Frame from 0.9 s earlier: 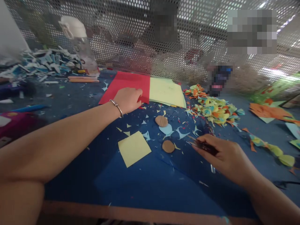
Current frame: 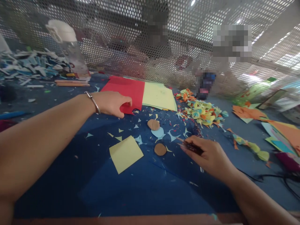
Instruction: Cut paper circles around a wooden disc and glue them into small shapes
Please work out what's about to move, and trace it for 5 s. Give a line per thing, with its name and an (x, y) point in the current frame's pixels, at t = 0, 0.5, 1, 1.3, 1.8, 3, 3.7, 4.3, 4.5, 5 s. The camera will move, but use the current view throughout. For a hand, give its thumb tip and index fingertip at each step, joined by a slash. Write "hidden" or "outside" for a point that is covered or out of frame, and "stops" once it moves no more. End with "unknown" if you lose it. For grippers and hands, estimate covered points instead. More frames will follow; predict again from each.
red paper sheet: (124, 91) (122, 92) (120, 94) (121, 95) (118, 95) (193, 104) (209, 94) (202, 102) (200, 98) (178, 118)
dark thread snips: (192, 148) (191, 145) (187, 142) (185, 141) (187, 135) (207, 117) (216, 118) (215, 119) (220, 121) (209, 121)
left hand: (122, 113)/(129, 106) (122, 115)/(126, 112) (125, 112)/(132, 112) (132, 123)/(134, 115) (143, 115)/(140, 112) (159, 128)/(162, 129) (160, 127)/(168, 126) (159, 126)/(168, 127) (160, 121)/(159, 112) (166, 125)/(170, 123)
right hand: (184, 148)/(186, 150) (181, 146)/(183, 148) (178, 142)/(181, 146) (175, 141)/(178, 145) (175, 135)/(179, 140) (195, 116)/(197, 123) (200, 114)/(203, 123) (193, 119)/(206, 125) (197, 119)/(209, 124) (188, 123)/(197, 126)

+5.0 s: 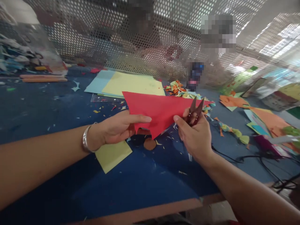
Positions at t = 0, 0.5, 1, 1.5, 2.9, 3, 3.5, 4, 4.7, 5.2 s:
red paper sheet: (159, 111) (150, 83) (138, 94) (143, 99) (135, 101) (135, 101) (142, 106) (134, 99) (132, 102) (135, 102)
dark thread snips: (195, 112) (172, 130) (161, 140) (173, 131) (182, 122) (182, 121) (194, 116) (182, 114) (175, 125) (175, 124)
wooden disc: (150, 144) (150, 144) (150, 143) (158, 130) (156, 124) (157, 123) (164, 123) (161, 112) (164, 113) (165, 114)
left hand: (152, 119)/(157, 117) (144, 101)/(156, 107) (146, 102)/(154, 107) (150, 110)/(157, 118) (159, 123)/(155, 115) (159, 123)/(155, 114) (169, 121)/(169, 118) (165, 108)/(162, 109) (166, 110)/(164, 108) (169, 111)/(165, 110)
right hand: (175, 116)/(183, 117) (156, 141)/(167, 135) (153, 149)/(154, 140) (161, 137)/(166, 130) (163, 127)/(174, 128) (163, 127)/(175, 128) (171, 122)/(182, 124) (178, 116)/(175, 124) (174, 117)/(167, 128) (174, 116)/(168, 128)

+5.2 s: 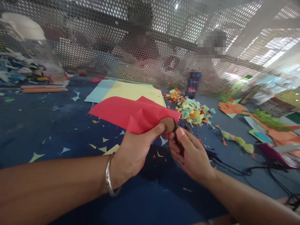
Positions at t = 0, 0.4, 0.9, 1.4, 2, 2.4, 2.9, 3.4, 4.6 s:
red paper sheet: (136, 114) (137, 114) (135, 113) (134, 113) (132, 114) (133, 109) (146, 101) (150, 102) (150, 105)
dark thread snips: (178, 136) (178, 136) (178, 135) (178, 135) (175, 131) (171, 131) (172, 135) (174, 136) (176, 141)
wooden disc: (167, 126) (167, 125) (167, 125) (166, 125) (166, 126) (161, 126) (162, 130) (163, 131) (157, 126)
left hand: (172, 123)/(167, 122) (170, 123)/(167, 122) (172, 122)/(167, 122) (167, 122)/(163, 119) (166, 124)/(162, 119) (162, 122)/(164, 123) (165, 128)/(162, 129) (169, 133)/(155, 113) (163, 130)/(158, 131)
right hand: (177, 127)/(170, 140) (177, 127)/(171, 141) (177, 126)/(172, 141) (176, 127)/(171, 141) (175, 128)/(173, 143) (172, 130)/(171, 144) (172, 132)/(172, 146) (175, 133)/(175, 147) (173, 134)/(172, 148)

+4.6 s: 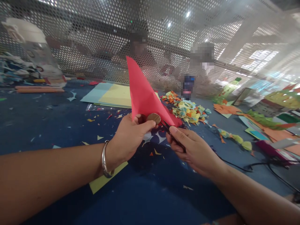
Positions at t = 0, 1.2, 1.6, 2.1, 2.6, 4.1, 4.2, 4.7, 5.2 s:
red paper sheet: (145, 98) (149, 104) (152, 99) (150, 103) (149, 102) (148, 100) stops
wooden disc: (153, 119) (155, 123) (159, 129) (161, 131) stops
left hand: (160, 123)/(154, 124) (160, 126)/(158, 124) (167, 132)/(163, 132) (174, 133)/(166, 131) (173, 132)/(164, 132) (173, 131)/(165, 132) (172, 131)/(165, 132) (171, 133)/(165, 131) (174, 133)/(166, 131)
right hand: (169, 126)/(169, 142) (169, 126)/(170, 145) (170, 126)/(170, 144) (169, 126)/(172, 143) (170, 127)/(174, 144) (172, 127)/(174, 143) (172, 127)/(173, 144) (171, 127)/(175, 144) (172, 128)/(177, 144)

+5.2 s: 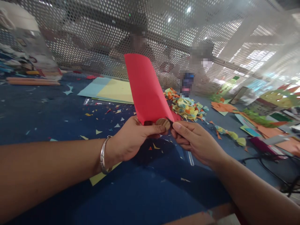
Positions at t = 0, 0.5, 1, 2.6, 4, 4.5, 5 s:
red paper sheet: (147, 91) (148, 92) (148, 92) (152, 99) (206, 122) (207, 133) (208, 140)
wooden disc: (163, 125) (164, 125) (163, 125) (162, 126) (175, 121) (163, 126) (156, 129)
left hand: (174, 127)/(166, 125) (173, 127)/(167, 125) (173, 126)/(165, 126) (171, 125)/(167, 123) (156, 114)/(147, 112) unknown

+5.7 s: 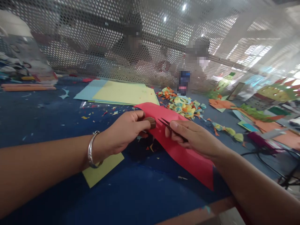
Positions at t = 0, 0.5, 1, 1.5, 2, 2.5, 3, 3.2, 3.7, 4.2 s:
red paper sheet: (180, 145) (180, 145) (183, 149) (184, 148) (184, 145) (179, 121) (178, 119) (177, 118) (179, 118) (180, 116)
wooden disc: (150, 122) (150, 123) (153, 125) (153, 123) (154, 122) (158, 129) stops
left hand: (158, 122)/(157, 125) (156, 126)/(154, 123) (157, 129)/(157, 119) (158, 127)/(151, 116) (158, 126)/(151, 115) (162, 133)/(153, 123) (163, 132)/(152, 123) (163, 132)/(155, 125) (164, 132)/(155, 125) (167, 131)/(159, 127)

